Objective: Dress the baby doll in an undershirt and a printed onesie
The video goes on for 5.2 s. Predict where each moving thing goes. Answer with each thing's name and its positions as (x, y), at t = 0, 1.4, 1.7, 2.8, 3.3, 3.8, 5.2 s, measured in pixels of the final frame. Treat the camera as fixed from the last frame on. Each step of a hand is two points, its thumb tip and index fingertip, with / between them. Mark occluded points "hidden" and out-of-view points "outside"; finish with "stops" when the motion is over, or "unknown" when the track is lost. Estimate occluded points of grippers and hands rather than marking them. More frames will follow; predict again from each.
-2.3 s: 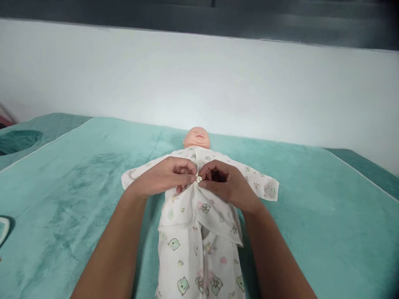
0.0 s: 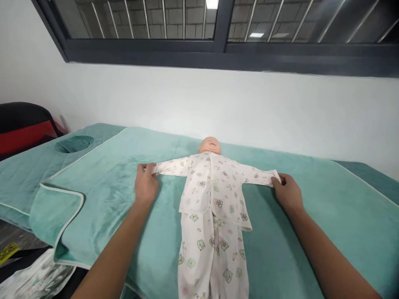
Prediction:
printed button-up baby shirt: (212, 184) (217, 172) stops
printed baby pants: (213, 257) (213, 257) (213, 257) (210, 255) (208, 262) (211, 225) (211, 225)
left hand: (153, 174)/(156, 165) (157, 202)/(163, 191) (174, 283)/(186, 261) outside outside (180, 268)/(183, 259) (95, 289)/(90, 279)
right hand: (273, 178)/(275, 175) (239, 232)/(236, 222) (239, 273)/(233, 265) outside unknown

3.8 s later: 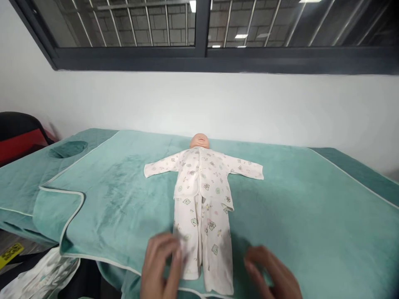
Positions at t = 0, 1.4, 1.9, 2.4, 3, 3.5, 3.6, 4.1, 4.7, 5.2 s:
printed button-up baby shirt: (202, 174) (202, 174) (202, 174) (202, 174) (202, 174) (202, 174) (202, 174) (202, 165) stops
white onesie with teal print: (42, 276) (42, 276) (62, 248) (90, 209) (242, 181) (297, 196) stops
left hand: (174, 237)/(176, 230) (103, 269)/(97, 262) unknown
right hand: (248, 245)/(248, 247) (239, 203)/(240, 201) (237, 209)/(236, 204) (207, 224)/(206, 191) (269, 180)/(249, 163) (288, 207)/(296, 185) (286, 195)/(295, 174) (203, 140)/(204, 141) (201, 143)/(202, 144) (205, 143)/(204, 146)

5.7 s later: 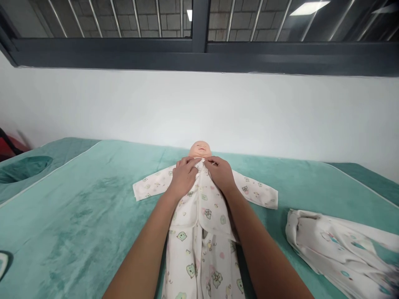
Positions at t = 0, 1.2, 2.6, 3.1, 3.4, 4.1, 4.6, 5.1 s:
printed button-up baby shirt: (201, 199) (199, 199) (200, 201) (202, 199) (201, 199) (227, 190) (234, 204) (247, 203)
left hand: (194, 168)/(202, 160) (194, 174)/(202, 170) (200, 188)/(205, 185) (200, 186)/(203, 188) (200, 187)/(203, 190) (197, 182)/(195, 186) (178, 172)/(178, 175) (188, 171)/(185, 170)
right hand: (207, 163)/(204, 164) (202, 178)/(208, 180) (209, 196)/(214, 201) (211, 190)/(209, 196) (208, 184)/(210, 191) (243, 174)/(241, 178) (261, 198)/(260, 188) (214, 173)/(213, 169)

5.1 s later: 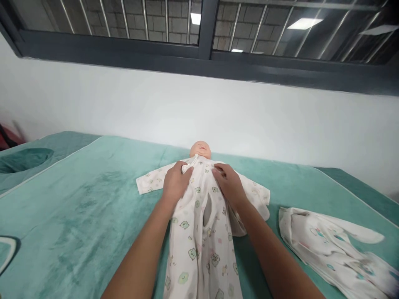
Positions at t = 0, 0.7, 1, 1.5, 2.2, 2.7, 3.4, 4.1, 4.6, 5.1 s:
baby doll: (201, 198) (201, 198) (201, 198) (201, 198) (198, 191) (199, 192) (212, 194) (212, 196) (207, 195) (207, 195)
printed button-up baby shirt: (244, 195) (179, 181) (169, 180) (170, 182) (171, 191) (169, 191) (176, 192) (177, 193) (174, 194) (245, 205)
left hand: (191, 168)/(188, 166) (172, 161)/(173, 164) (155, 159)/(156, 161) (153, 171)/(159, 158) (172, 165)/(177, 162) (169, 166)/(173, 165) (163, 169)/(170, 165) (169, 173)/(170, 168) (161, 175)/(163, 171) (171, 174)/(174, 163)
right hand: (215, 170)/(213, 167) (205, 157)/(206, 161) (205, 157)/(204, 160) (206, 157)/(205, 160) (182, 167)/(179, 163) (178, 174)/(175, 173) (187, 166)/(189, 161) (184, 167)/(184, 163) (225, 171)/(217, 164) (244, 179)/(238, 168)

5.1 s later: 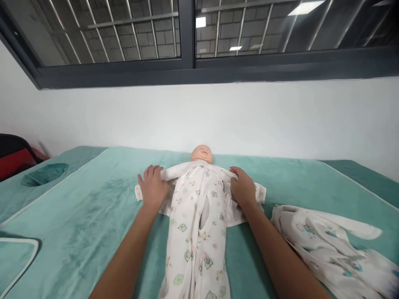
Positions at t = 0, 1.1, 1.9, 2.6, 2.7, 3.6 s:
baby doll: (199, 196) (185, 196) (189, 197) (192, 190) stops
printed button-up baby shirt: (233, 203) (228, 197) (225, 202) stops
printed baby pants: (198, 237) (198, 237) (198, 237) (187, 238) (187, 242) (188, 279)
left hand: (163, 178)/(166, 168) (207, 171)/(209, 166) (205, 170)/(204, 165) (179, 181)/(174, 178) (179, 183)/(174, 185) (163, 230)/(164, 224)
right hand: (234, 178)/(229, 168) (240, 175)/(235, 172) (246, 169)/(247, 165) (192, 179)/(199, 173) (193, 181)/(199, 180) (205, 231)/(208, 231)

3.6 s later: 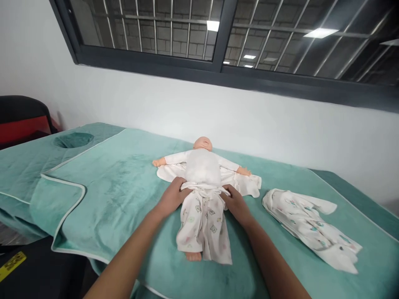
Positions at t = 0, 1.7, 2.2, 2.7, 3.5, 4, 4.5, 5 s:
baby doll: (203, 173) (203, 173) (203, 173) (203, 173) (204, 171) (169, 143) (144, 142) (145, 146)
printed baby pants: (204, 223) (216, 289) (188, 295) (158, 218) (178, 185) stops
left hand: (189, 190)/(188, 187) (205, 295)/(211, 260) (156, 294)/(175, 278) (171, 195)/(159, 173) (200, 191)/(201, 196) (156, 160)/(164, 168) (125, 154)/(130, 160) (149, 207)/(170, 180)
right hand: (219, 194)/(220, 196) outside (214, 290)/(210, 287) (169, 165)/(166, 147) (207, 149)/(210, 147) unknown

